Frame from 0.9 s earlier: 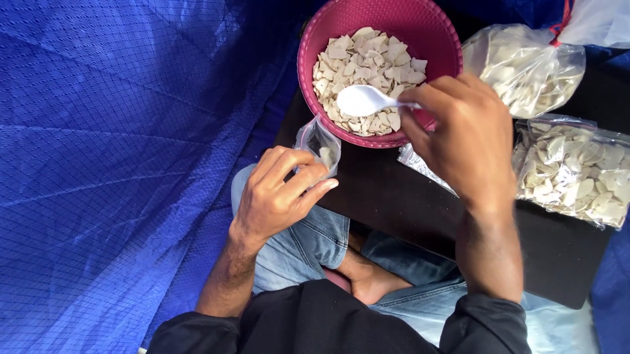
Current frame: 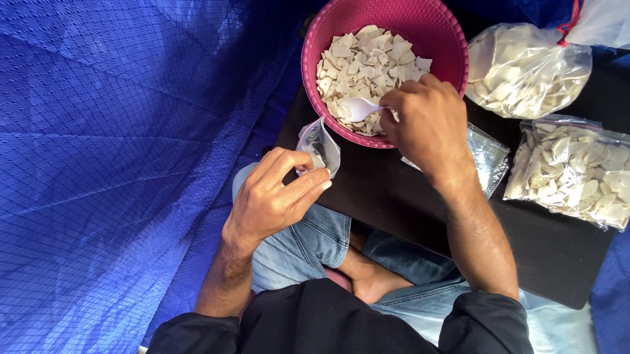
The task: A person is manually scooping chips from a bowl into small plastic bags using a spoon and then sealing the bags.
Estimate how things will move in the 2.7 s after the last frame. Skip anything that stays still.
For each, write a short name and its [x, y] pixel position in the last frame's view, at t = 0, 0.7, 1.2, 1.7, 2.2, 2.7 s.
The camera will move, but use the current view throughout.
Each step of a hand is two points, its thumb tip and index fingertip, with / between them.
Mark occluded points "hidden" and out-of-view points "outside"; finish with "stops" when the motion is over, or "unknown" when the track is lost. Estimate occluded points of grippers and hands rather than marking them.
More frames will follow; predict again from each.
white plastic spoon: [368, 108] [379, 109] [381, 112] [415, 141] stops
small clear zip bag: [319, 151] [323, 150] [318, 151] [351, 143] [390, 147] [406, 151]
left hand: [326, 176]/[327, 174] [330, 178]/[332, 173] [282, 150]/[285, 148] [346, 177]/[337, 164] [379, 198]/[374, 178] [384, 200]/[385, 171]
right hand: [387, 109]/[390, 106] [414, 121]/[415, 105] [403, 127]/[400, 116] [374, 183]/[375, 163] [376, 198]/[387, 185] [395, 192]/[401, 190]

